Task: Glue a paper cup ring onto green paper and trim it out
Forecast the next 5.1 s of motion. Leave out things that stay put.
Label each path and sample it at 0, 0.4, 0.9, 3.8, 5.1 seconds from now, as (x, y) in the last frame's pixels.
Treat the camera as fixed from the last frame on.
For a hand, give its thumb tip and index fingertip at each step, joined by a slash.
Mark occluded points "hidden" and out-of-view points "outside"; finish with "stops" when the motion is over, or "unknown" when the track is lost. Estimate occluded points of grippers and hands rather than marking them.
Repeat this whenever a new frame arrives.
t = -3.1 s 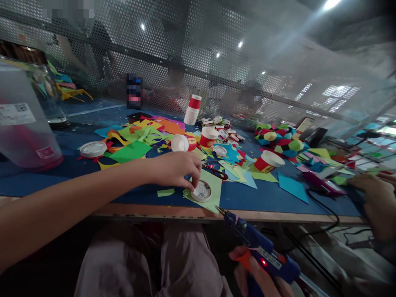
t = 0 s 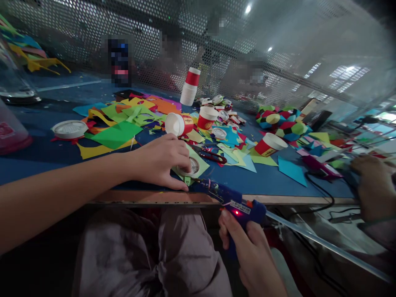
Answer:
blue hot glue gun: (236, 205) (239, 207) (239, 206) hidden (243, 191)
left hand: (187, 188)/(186, 175) (186, 188)/(186, 175) (187, 188)/(187, 176) (189, 173)/(189, 174) (189, 173)/(189, 175)

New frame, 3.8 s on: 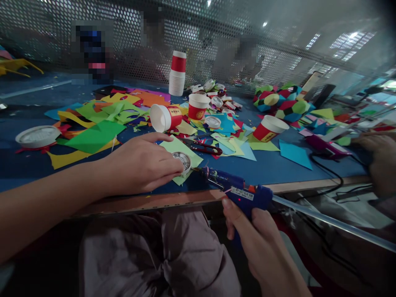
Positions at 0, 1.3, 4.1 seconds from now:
blue hot glue gun: hidden (239, 186) (262, 162)

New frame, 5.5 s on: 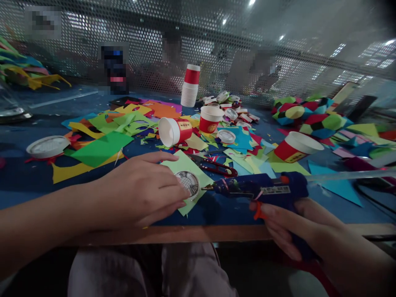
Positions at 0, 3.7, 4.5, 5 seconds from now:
blue hot glue gun: (270, 189) (276, 181) (274, 186) (271, 187)
left hand: (181, 198)/(185, 199) (173, 185)/(176, 173) unknown
right hand: (252, 198)/(291, 249) (263, 192)/(287, 220) (257, 196)/(287, 233) (256, 199)/(285, 237)

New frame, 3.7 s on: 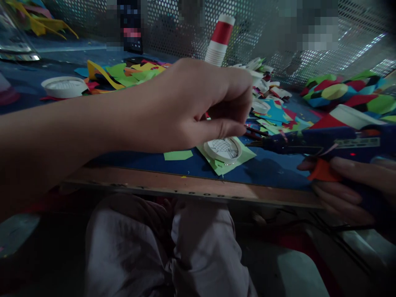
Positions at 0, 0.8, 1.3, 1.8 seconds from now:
blue hot glue gun: (343, 144) (348, 145) (349, 144) (358, 143)
right hand: (322, 156)/(345, 189) (319, 158)/(351, 200) (325, 157)/(352, 202) (334, 157)/(360, 204)

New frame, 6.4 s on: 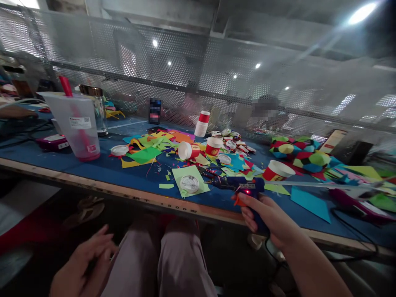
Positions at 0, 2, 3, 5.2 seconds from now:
blue hot glue gun: (246, 186) (234, 200) (232, 199) (236, 190)
left hand: (105, 252)/(114, 245) (182, 183)/(189, 192) (183, 184)/(190, 191) unknown
right hand: (236, 192)/(234, 203) (218, 208)/(222, 211) (219, 207)/(222, 210) (225, 197)/(243, 221)

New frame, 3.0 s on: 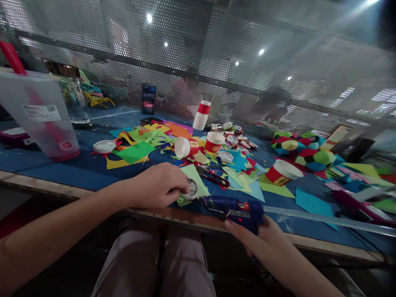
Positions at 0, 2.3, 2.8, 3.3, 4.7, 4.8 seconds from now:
blue hot glue gun: (238, 210) (242, 199) (242, 201) (242, 196) (236, 201) (233, 201)
white paper cup ring: (189, 189) hidden hidden hidden (180, 186) (180, 186)
light green paper sheet: (192, 184) hidden hidden hidden (188, 191) (188, 191)
right hand: (223, 221)/(226, 222) (229, 206)/(251, 238) (229, 211)/(246, 238) (229, 205)/(244, 232) (221, 213)/(226, 218) (219, 215)/(221, 216)

